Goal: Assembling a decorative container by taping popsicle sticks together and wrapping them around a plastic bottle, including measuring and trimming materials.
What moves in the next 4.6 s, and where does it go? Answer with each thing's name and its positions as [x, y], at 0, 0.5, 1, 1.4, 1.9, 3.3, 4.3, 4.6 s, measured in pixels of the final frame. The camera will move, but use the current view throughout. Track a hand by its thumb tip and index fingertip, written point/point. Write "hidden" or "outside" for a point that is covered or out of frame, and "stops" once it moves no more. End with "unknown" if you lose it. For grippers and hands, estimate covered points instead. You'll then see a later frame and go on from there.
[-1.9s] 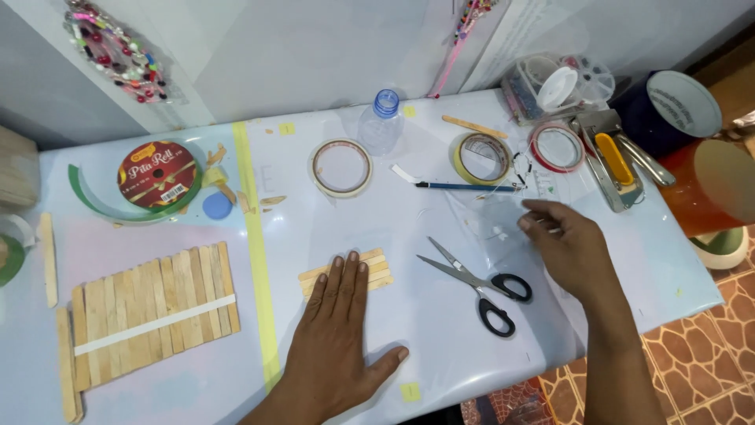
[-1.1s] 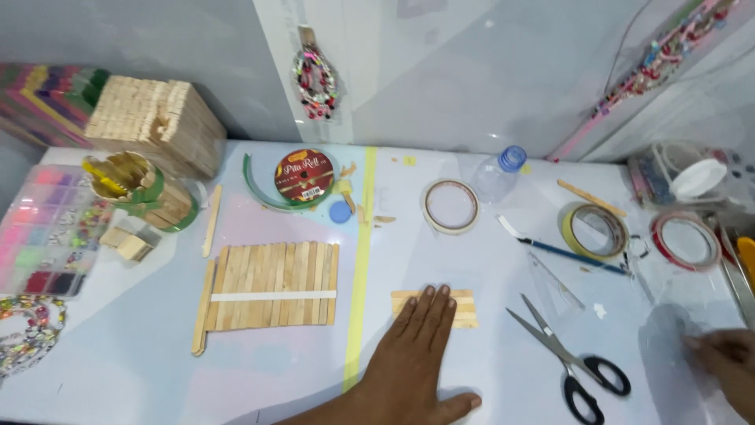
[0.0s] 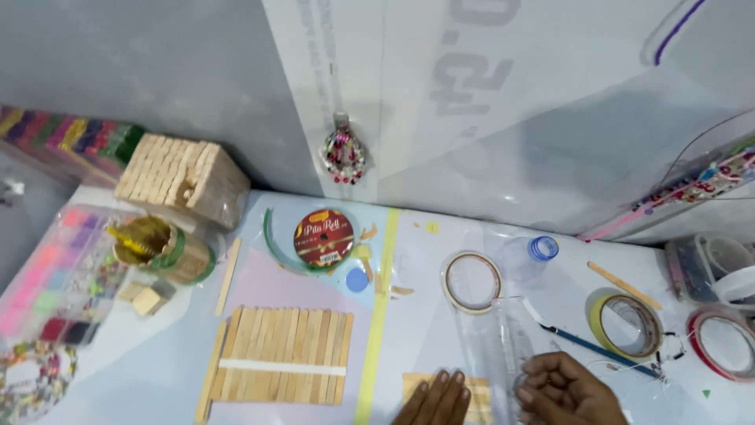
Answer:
clear plastic ruler: [513, 368] [536, 388] [600, 396] [493, 401] [484, 422] stops
thin white string: hidden [540, 372] [595, 372] [658, 397] stops
left hand: [464, 411]/[467, 388] outside/[469, 386] outside/[470, 386] outside/[472, 386] outside/[472, 386] outside/[473, 391] outside/[475, 388] outside/[475, 388]
right hand: [520, 386]/[525, 370] [542, 379]/[540, 349] [596, 402]/[606, 397] [486, 418]/[492, 390] [486, 423]/[491, 394] outside/[485, 407] outside/[481, 417] outside/[483, 418]

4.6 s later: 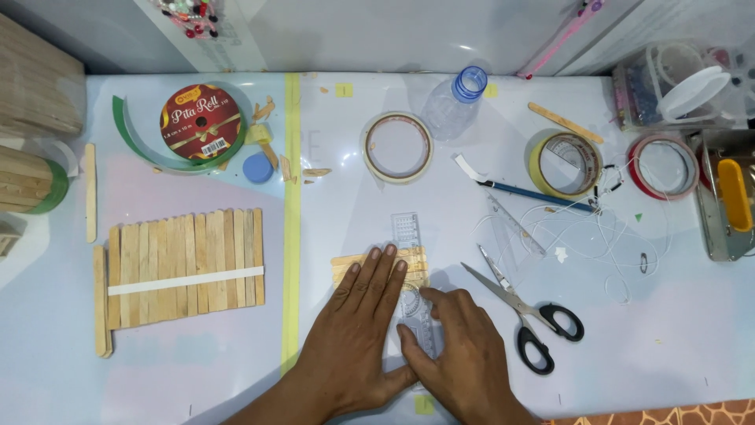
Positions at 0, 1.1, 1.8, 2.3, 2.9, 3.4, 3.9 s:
left hand: [421, 359]/[402, 264] [436, 368]/[403, 262] [438, 369]/[406, 260] [438, 372]/[403, 261] [432, 357]/[401, 265] [414, 282]/[400, 281] [409, 284]/[404, 267]
right hand: [404, 328]/[420, 293] [433, 311]/[431, 265] [420, 302]/[416, 229] stops

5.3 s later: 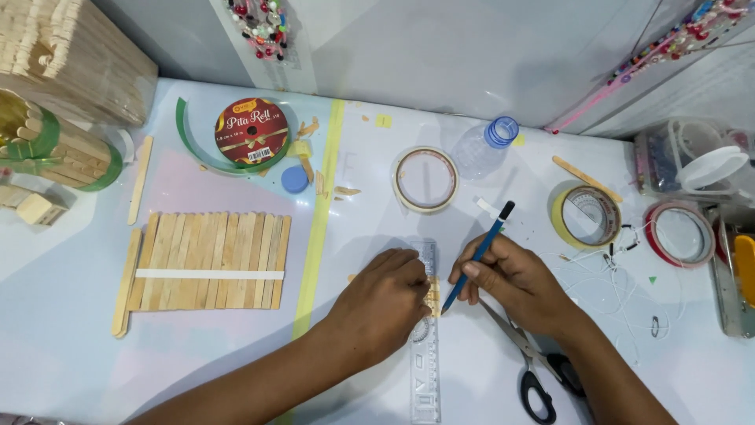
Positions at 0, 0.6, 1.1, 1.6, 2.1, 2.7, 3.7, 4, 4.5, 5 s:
blue pencil: [478, 259] [472, 261] [477, 239] [490, 237] [508, 317] [491, 329] [480, 365] [479, 374] [500, 275] [470, 259]
right hand: [467, 266]/[459, 271] [462, 269]/[455, 276] [464, 249]/[460, 251] [470, 246]/[466, 243] [485, 311]/[471, 298] [474, 326]/[465, 309] [464, 367]/[457, 342] [465, 377]/[458, 356] [486, 281]/[474, 286] [457, 265]/[455, 271]

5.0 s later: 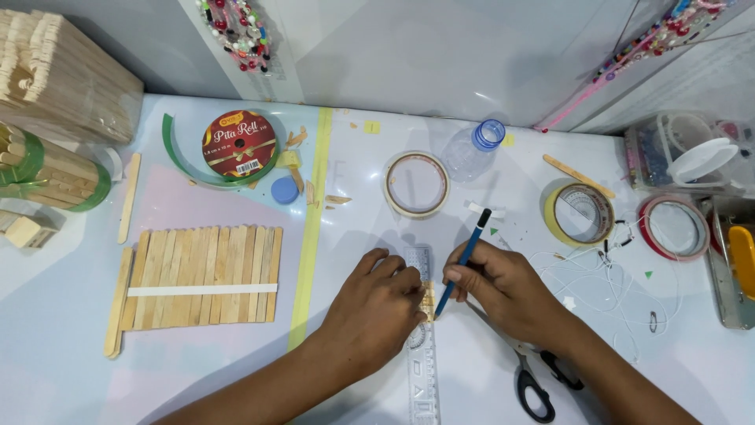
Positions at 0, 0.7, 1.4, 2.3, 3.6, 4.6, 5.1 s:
clear plastic ruler: [420, 335] [418, 334] [418, 332] [419, 333] [395, 361] stops
blue pencil: [462, 264] [465, 223] [454, 259] [461, 263] [534, 275] [550, 298] [550, 298]
wooden popsicle stick: hidden hidden hidden hidden [384, 287] [329, 232] [328, 229]
wooden popsicle stick: hidden hidden hidden hidden [385, 296] [333, 246] [332, 241]
wooden popsicle stick: hidden hidden hidden hidden [385, 309] [336, 257] [333, 252]
wooden popsicle stick: hidden hidden hidden hidden [386, 321] [337, 261] [333, 262]
left hand: [423, 314]/[412, 304] [421, 314]/[409, 304] [422, 312]/[412, 304] [421, 313]/[412, 302] [383, 279]/[376, 270] [336, 240]/[337, 220] [340, 224]/[341, 220]
right hand: [449, 272]/[447, 277] [453, 230]/[451, 239] [442, 268]/[442, 277] [449, 270]/[447, 278] [513, 276]/[539, 259] unknown

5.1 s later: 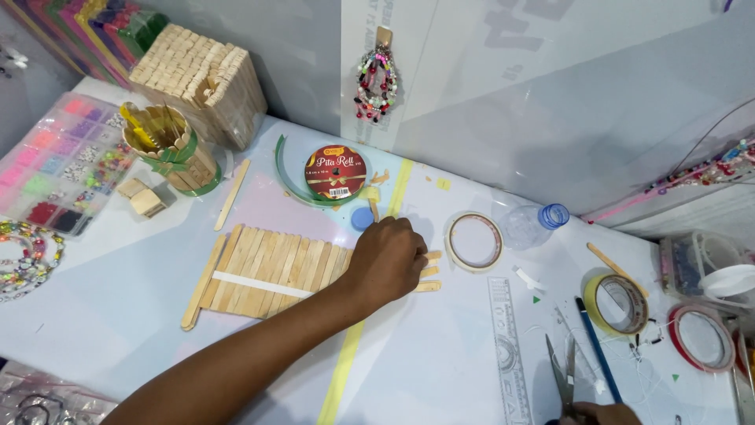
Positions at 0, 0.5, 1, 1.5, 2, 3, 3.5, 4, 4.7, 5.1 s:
black-handled scissors: hidden [588, 388] [510, 305] [478, 287] [468, 263] [467, 257] stops
wooden popsicle stick: [403, 261] [415, 243] [411, 236] [413, 237] [419, 228] stops
left hand: [416, 259]/[417, 256] [429, 243]/[435, 237] [431, 239]/[441, 238] [438, 234]/[442, 239] [443, 226]/[450, 235] stops

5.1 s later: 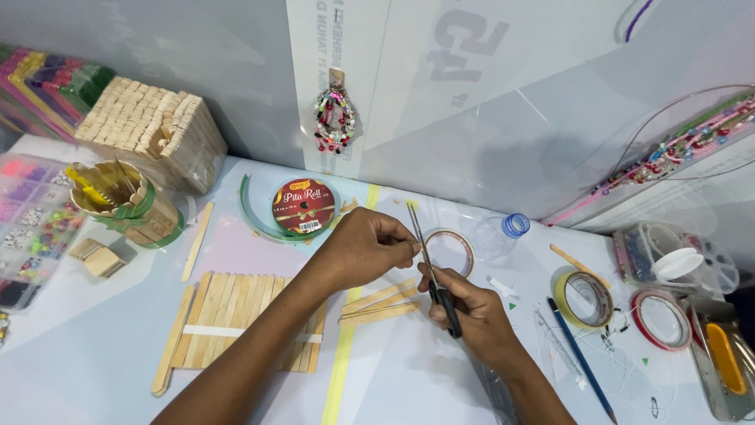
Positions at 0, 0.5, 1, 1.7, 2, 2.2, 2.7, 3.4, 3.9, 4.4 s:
black-handled scissors: [433, 276] [432, 278] [431, 279] [445, 275] [469, 266] [469, 265] [467, 268] [464, 268] [452, 277] [459, 290]
wooden popsicle stick: [382, 255] [382, 258] [383, 258] [387, 261] [387, 257] [377, 249] [381, 270] hidden hidden [388, 314]
wooden popsicle stick: [379, 295] [379, 295] [379, 295] [379, 295] [379, 295] [379, 295] [379, 295] [386, 303] [383, 310] [358, 272]
left hand: [411, 249]/[418, 258] [413, 256]/[419, 263] [409, 256]/[420, 264] [420, 257]/[424, 264] [409, 240]/[420, 211] [400, 228]/[410, 213] [396, 261]/[406, 247] [403, 312]/[401, 301] [392, 304]/[400, 309] [383, 265]/[394, 257]
right hand: [430, 308]/[419, 263] [428, 307]/[420, 265] [427, 311]/[419, 266] [442, 304]/[431, 265] [471, 290]/[450, 263] [471, 288]/[452, 262] [464, 289]/[452, 264] [460, 291]/[452, 265] [447, 299]/[441, 270] [450, 309]/[440, 281]

